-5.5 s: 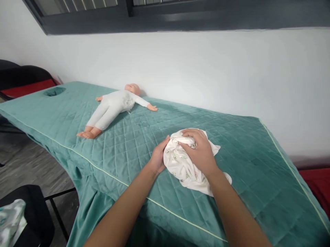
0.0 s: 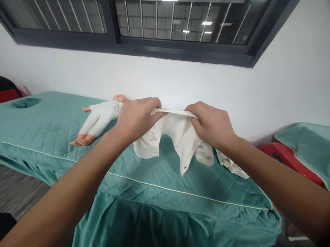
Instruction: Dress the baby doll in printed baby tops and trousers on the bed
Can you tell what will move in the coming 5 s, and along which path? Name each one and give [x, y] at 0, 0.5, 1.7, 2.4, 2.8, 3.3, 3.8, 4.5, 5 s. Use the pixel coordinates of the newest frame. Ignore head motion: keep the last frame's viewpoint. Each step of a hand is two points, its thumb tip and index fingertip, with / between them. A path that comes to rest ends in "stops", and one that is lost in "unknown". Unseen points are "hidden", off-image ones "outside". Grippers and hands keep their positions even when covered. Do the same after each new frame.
white printed baby top: [174, 133] [177, 139] [172, 151] [173, 133] [172, 134] [172, 134] [172, 133] [172, 131] [170, 131]
left hand: [158, 111]/[154, 109] [139, 119]/[139, 118] [159, 136]/[155, 134] [164, 121]/[160, 118] [164, 120]/[160, 119] [164, 119]/[159, 118] [164, 120]/[159, 119] [167, 129]/[163, 124] [150, 124]/[150, 121]
right hand: [197, 116]/[186, 112] [221, 131]/[212, 129] [182, 138]/[188, 137] [181, 124]/[188, 120] [180, 123]/[186, 121] [179, 123]/[185, 123] [179, 124]/[184, 122] [174, 133]/[180, 129] [173, 150]/[177, 141]

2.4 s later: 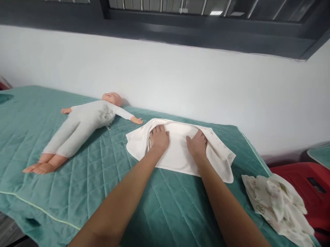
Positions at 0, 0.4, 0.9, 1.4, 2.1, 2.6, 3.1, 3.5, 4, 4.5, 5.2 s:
left hand: [167, 131]/[162, 126] [168, 129]/[162, 126] [167, 128]/[161, 126] [167, 130]/[160, 126] [172, 144]/[165, 135] [148, 139]/[148, 133] [128, 128]/[128, 130] [127, 121]/[126, 121] [127, 123]/[127, 121] [128, 128]/[130, 127] [128, 128]/[130, 128]
right hand: [190, 136]/[199, 130] [189, 134]/[196, 131] [187, 134]/[194, 133] [187, 136]/[193, 132] [181, 150]/[188, 142] [181, 182]/[186, 165] [159, 144]/[165, 135] [154, 138]/[157, 131] [158, 136]/[166, 129] [180, 134]/[190, 129] [181, 134]/[188, 129]

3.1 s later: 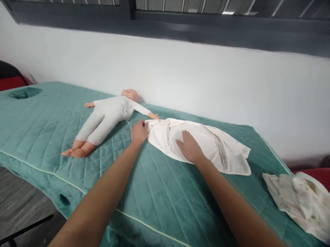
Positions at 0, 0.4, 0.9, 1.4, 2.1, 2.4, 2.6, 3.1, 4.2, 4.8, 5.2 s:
white printed baby top: [195, 143] [196, 145] [198, 146] [191, 144] [191, 143] [189, 143] [189, 142] [188, 141] [191, 145] stops
left hand: [147, 123]/[146, 125] [145, 116]/[144, 117] [145, 118]/[145, 116] [146, 123]/[147, 123] [147, 123]/[148, 123] [147, 125]/[149, 126] [148, 127]/[149, 127] [147, 129]/[149, 130] [147, 129]/[149, 130] [147, 129]/[149, 130] [136, 121]/[139, 119]
right hand: [177, 140]/[182, 132] [172, 134]/[173, 128] [175, 132]/[182, 126] [196, 131]/[205, 128] [197, 132]/[204, 128] [196, 134]/[202, 129] [196, 136]/[202, 130] [195, 139]/[200, 133] [215, 168]/[217, 173] [217, 169]/[216, 169] [198, 162]/[195, 156]

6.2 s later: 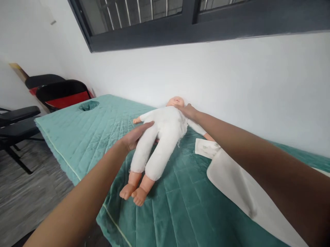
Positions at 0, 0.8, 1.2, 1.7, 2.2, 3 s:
white printed baby top: [246, 189] [246, 189] [246, 189] [225, 181] [231, 179] [235, 182]
baby doll: [166, 126] [303, 180] [296, 180] [294, 185] [311, 192] outside
left hand: [156, 122]/[161, 129] outside/[314, 190] [301, 189]/[287, 190] [234, 159]/[229, 155] [234, 152]/[232, 157] [228, 149]/[231, 155]
right hand: [174, 104]/[188, 104] [326, 147]/outside [311, 150]/[326, 137] [244, 152]/[238, 140] [250, 151]/[243, 142] [249, 162]/[256, 161]

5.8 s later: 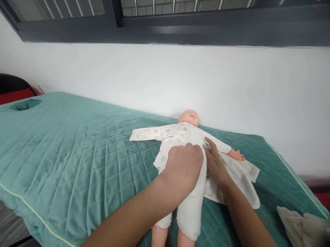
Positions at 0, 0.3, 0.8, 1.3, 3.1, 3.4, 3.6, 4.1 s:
white printed baby top: [176, 137] [176, 138] [176, 143] [173, 143] hidden [217, 184] [223, 182] [206, 173]
baby doll: [190, 145] [190, 147] [189, 149] [187, 148] [199, 149] [195, 146] [198, 146] [198, 149]
left hand: [189, 162]/[193, 159] [183, 170]/[183, 166] [174, 178]/[177, 191] [185, 175]/[186, 184] [230, 151]/[229, 150] [225, 150]/[229, 151] [224, 144]/[228, 142] [222, 144]/[225, 145]

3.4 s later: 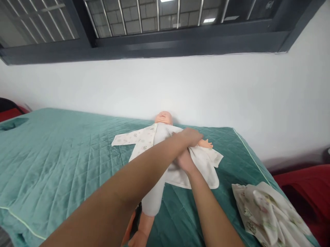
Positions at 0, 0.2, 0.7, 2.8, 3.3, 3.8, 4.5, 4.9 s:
white printed baby top: [181, 172] [182, 167] [182, 165] [158, 149] [151, 149] [154, 146] [161, 141] [158, 148]
baby doll: [159, 141] [157, 140] [157, 142] [157, 151] stops
left hand: [194, 143]/[198, 143] [191, 137]/[196, 135] [189, 138]/[193, 138] [171, 131]/[169, 131] [174, 138]/[174, 129] [163, 122]/[165, 121] [158, 120]/[162, 120] [154, 127]/[154, 122]
right hand: [170, 143]/[166, 136] [174, 146]/[169, 141] [191, 147]/[195, 147] [162, 141]/[163, 133] [157, 147]/[152, 142] [158, 153]/[161, 152] [144, 155]/[143, 154] [178, 142]/[178, 149]

